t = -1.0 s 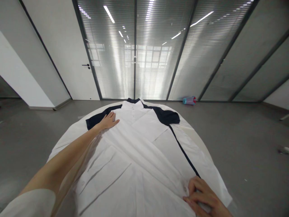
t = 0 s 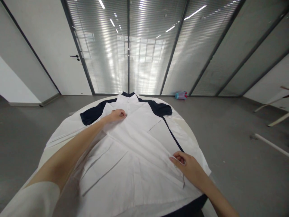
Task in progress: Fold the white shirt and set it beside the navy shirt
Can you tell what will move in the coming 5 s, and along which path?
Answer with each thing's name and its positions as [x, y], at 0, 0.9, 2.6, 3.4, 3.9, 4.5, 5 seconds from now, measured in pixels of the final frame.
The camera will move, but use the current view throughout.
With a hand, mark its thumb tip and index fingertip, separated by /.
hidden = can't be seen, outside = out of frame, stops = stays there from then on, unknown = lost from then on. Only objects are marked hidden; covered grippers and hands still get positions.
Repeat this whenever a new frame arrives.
left hand: [125, 116]/[125, 116] [115, 115]/[115, 109] [116, 116]/[116, 110] [120, 107]/[117, 106] [122, 94]/[119, 94] [121, 105]/[120, 105] [120, 109]/[118, 104]
right hand: [171, 156]/[173, 161] [176, 148]/[176, 145] [159, 154]/[158, 137] [171, 164]/[173, 145] [173, 160]/[170, 143] [140, 96]/[144, 95] [139, 107]/[139, 103]

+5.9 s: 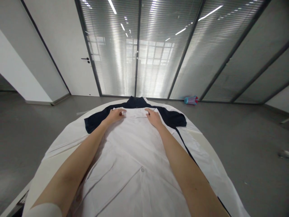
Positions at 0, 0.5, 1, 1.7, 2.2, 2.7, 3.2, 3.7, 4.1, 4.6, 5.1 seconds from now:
left hand: [124, 116]/[126, 112] [127, 114]/[126, 110] [125, 112]/[124, 111] [123, 115]/[125, 113] [123, 116]/[124, 116] [124, 119]/[124, 119] [121, 118]/[124, 118] [123, 116]/[125, 117] [129, 115]/[129, 116] [129, 114]/[128, 111] [130, 116]/[128, 109]
right hand: [147, 114]/[144, 110] [149, 114]/[146, 108] [150, 115]/[149, 115] [149, 115]/[147, 115] [148, 117]/[147, 116] [148, 116]/[148, 117] [148, 118]/[147, 118] [147, 117]/[147, 118] [144, 115]/[146, 118] [141, 114]/[143, 111] [139, 114]/[142, 108]

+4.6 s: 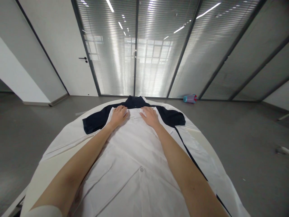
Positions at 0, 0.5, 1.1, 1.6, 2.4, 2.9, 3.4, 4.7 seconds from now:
white button-up shirt: [137, 160] [137, 161] [137, 160] [136, 168] [140, 197] [143, 204] [143, 188] [129, 164]
left hand: [128, 113]/[127, 110] [129, 116]/[126, 108] [130, 117]/[130, 109] [118, 171]/[124, 155] outside outside outside outside
right hand: [140, 114]/[141, 110] [138, 113]/[141, 107] [135, 115]/[138, 110] [139, 160]/[137, 143] outside outside outside [153, 109]/[156, 108]

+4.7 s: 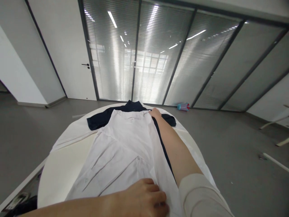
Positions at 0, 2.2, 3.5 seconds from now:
white button-up shirt: [129, 156] [126, 160] [122, 159]
left hand: [166, 213]/[162, 209] [147, 202]/[147, 199] [143, 215]/[147, 208]
right hand: [150, 112]/[152, 112] [138, 110]/[136, 111] [131, 116]/[134, 111]

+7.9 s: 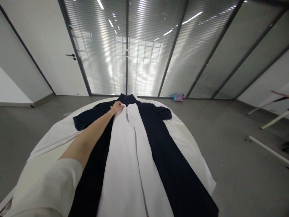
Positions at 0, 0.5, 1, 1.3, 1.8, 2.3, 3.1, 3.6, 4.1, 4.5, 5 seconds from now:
white button-up shirt: [130, 159] [129, 159] [129, 159] [129, 161] [130, 159] [131, 163] [131, 171] [130, 173] [129, 167] [129, 173] [129, 144]
left hand: [124, 106]/[123, 106] [124, 106]/[123, 106] [125, 106]/[125, 103] [130, 113]/[128, 107] [131, 114]/[126, 106] [129, 111]/[127, 103] outside outside unknown

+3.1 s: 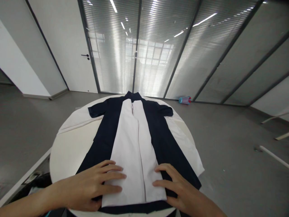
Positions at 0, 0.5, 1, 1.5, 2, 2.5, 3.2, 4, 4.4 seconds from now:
white button-up shirt: [134, 148] [132, 147] [132, 144] [132, 148] [133, 130] [132, 129] stops
right hand: [167, 191]/[153, 186] [169, 184]/[154, 184] [157, 165]/[150, 167] [158, 173]/[148, 169] [149, 137]/[148, 139] [149, 135]/[149, 137] [151, 140]/[152, 145] [151, 136]/[152, 130] [135, 139]/[136, 132]

